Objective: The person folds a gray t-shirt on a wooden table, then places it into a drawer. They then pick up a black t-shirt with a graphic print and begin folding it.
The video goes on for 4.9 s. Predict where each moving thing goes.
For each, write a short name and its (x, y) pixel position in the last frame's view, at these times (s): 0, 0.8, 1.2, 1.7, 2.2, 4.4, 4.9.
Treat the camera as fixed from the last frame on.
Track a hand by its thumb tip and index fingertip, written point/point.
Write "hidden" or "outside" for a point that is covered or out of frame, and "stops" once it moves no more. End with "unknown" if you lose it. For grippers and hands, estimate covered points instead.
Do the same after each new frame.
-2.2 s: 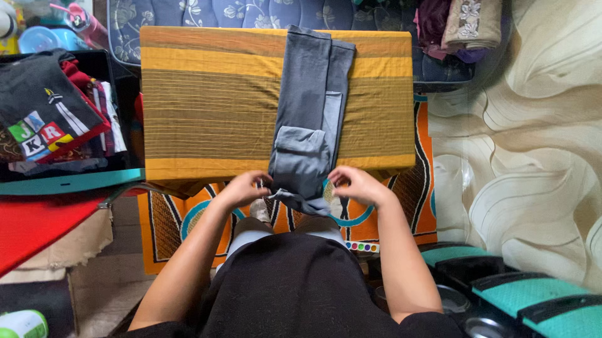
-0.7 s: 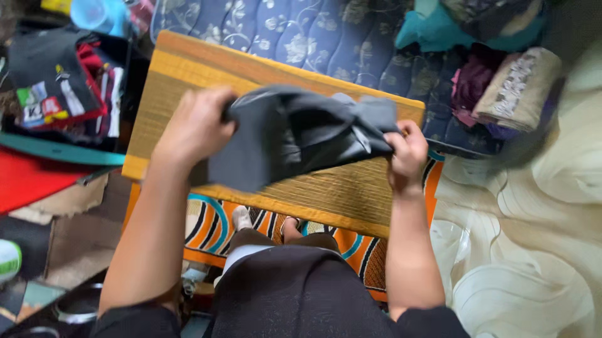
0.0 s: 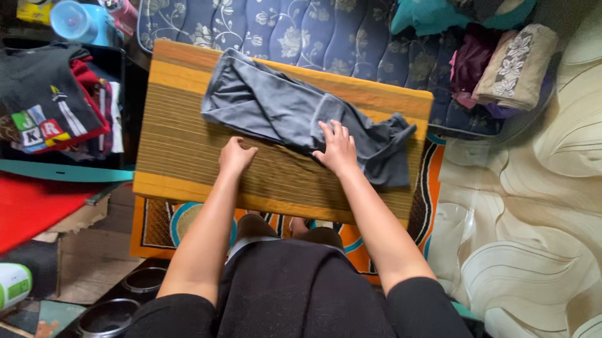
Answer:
gray two-tone long-sleeve shirt: (296, 115) (304, 111) (323, 108) (325, 142) (315, 139) outside (291, 149)
left hand: (255, 151)/(240, 141) (232, 104)/(230, 103) (199, 73)/(194, 66) (114, 2)/outside (254, 193)/(232, 190) outside (211, 190)/(208, 161)
right hand: (316, 155)/(323, 126) (410, 73)/(413, 73) (547, 95)/(533, 87) outside (369, 181)/(398, 167) outside (355, 209)/(360, 203)

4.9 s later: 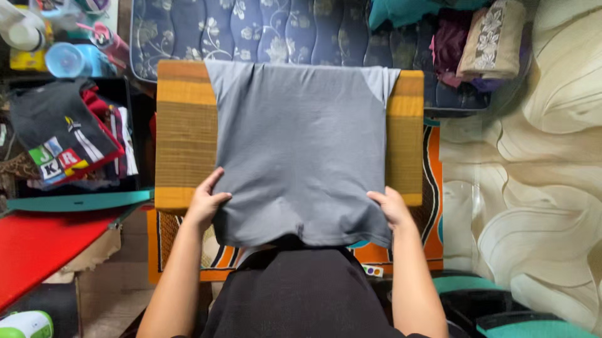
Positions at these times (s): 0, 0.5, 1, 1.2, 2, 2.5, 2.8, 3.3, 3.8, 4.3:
gray two-tone long-sleeve shirt: (301, 141) (300, 139) (300, 138) (300, 136) (304, 122) (296, 128) (298, 125) (301, 124) (301, 123) (315, 110)
left hand: (229, 195)/(222, 168) (225, 201)/(221, 198) (219, 215)/(214, 212) (213, 206)/(201, 196) (334, 139)/(314, 98) stops
right hand: (369, 191)/(372, 187) (366, 212)/(372, 214) (369, 220)/(375, 221) (381, 204)/(394, 203) (391, 63)/(399, 60) (378, 68)/(379, 68) (394, 48)/(403, 37) (458, 58)/(458, 50) (462, 54)/(472, 49) (468, 23)/outside

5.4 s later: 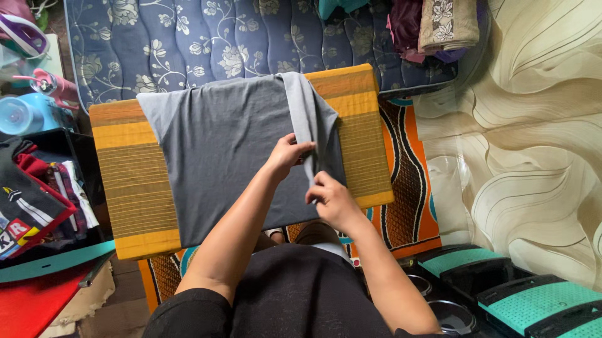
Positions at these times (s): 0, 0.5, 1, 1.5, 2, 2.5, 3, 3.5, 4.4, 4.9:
left hand: (312, 145)/(308, 140) (287, 167)/(285, 165) (256, 126)/(256, 125) (233, 105)/(236, 101) (191, 96)/(197, 96) (180, 97)/(182, 99) (168, 71)/(172, 72) (192, 109)/(190, 113) (271, 93)/(264, 85) (322, 208)/(306, 193)
right hand: (319, 201)/(310, 200) (329, 141)/(332, 110) (326, 166)/(342, 136) (333, 204)/(343, 201) (337, 223)/(340, 222) (334, 222)/(339, 226) (307, 234)/(311, 234) (309, 229)/(320, 224) (389, 33)/(382, 28) (432, 32)/(423, 31)

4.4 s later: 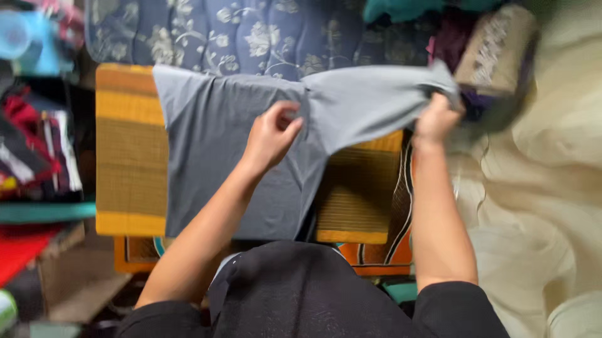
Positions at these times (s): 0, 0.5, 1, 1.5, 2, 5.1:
gray two-tone long-sleeve shirt: (252, 150) (249, 153) (253, 163) (265, 181) (268, 177) (249, 166)
left hand: (301, 121)/(296, 107) (315, 235)/(304, 216) (322, 242)/(316, 233) (325, 244)/(322, 243) (329, 255)/(325, 250) (310, 275)/(307, 273)
right hand: (440, 88)/(434, 79) (482, 96)/(473, 91) (480, 69)/(466, 72) (477, 19)/(459, 28) (457, 48)/(446, 51) unknown

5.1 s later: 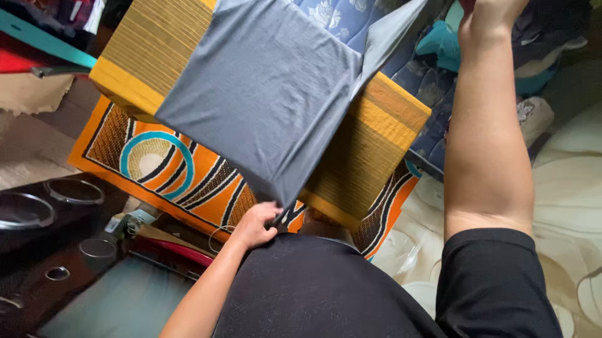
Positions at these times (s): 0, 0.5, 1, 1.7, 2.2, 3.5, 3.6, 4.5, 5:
gray two-tone long-sleeve shirt: (268, 94) (264, 90) (269, 85) (281, 74) (280, 65) (279, 75) (280, 76) (276, 81) (276, 80)
left hand: (273, 226)/(271, 222) (256, 210)/(254, 207) (247, 187)/(245, 184) (254, 118)/(253, 109) (331, 33)/(331, 31) (375, 48)/(374, 51) (378, 51)/(376, 54) (366, 60)/(356, 58) (364, 46)/(360, 45)

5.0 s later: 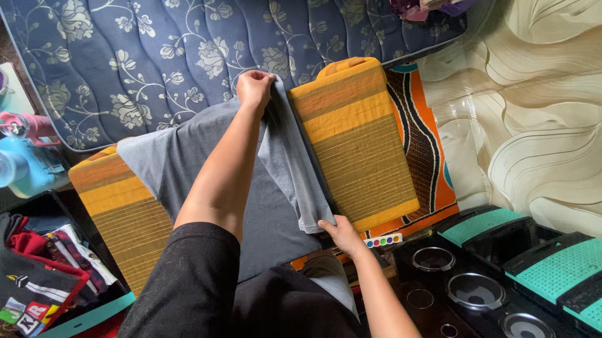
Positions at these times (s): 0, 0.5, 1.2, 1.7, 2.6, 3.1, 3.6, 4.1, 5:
gray two-tone long-sleeve shirt: (246, 183) (247, 182) (245, 183) (236, 183) (236, 187) (232, 186) (233, 187) (234, 188) (239, 189)
left hand: (272, 77)/(267, 78) (276, 92)/(278, 70) (275, 98)/(272, 81) (273, 134)/(259, 113) (258, 154)/(258, 133) (300, 152)/(302, 121) (299, 172)/(283, 133) (269, 176)/(247, 162) (286, 214)/(262, 192)
right hand: (319, 221)/(320, 227) (328, 216)/(326, 222) (327, 218)/(327, 225) (326, 216)/(332, 227) (325, 219)/(331, 228) (333, 217)/(338, 231) (330, 219)/(337, 232) (328, 217)/(332, 227) (335, 228)/(351, 220)

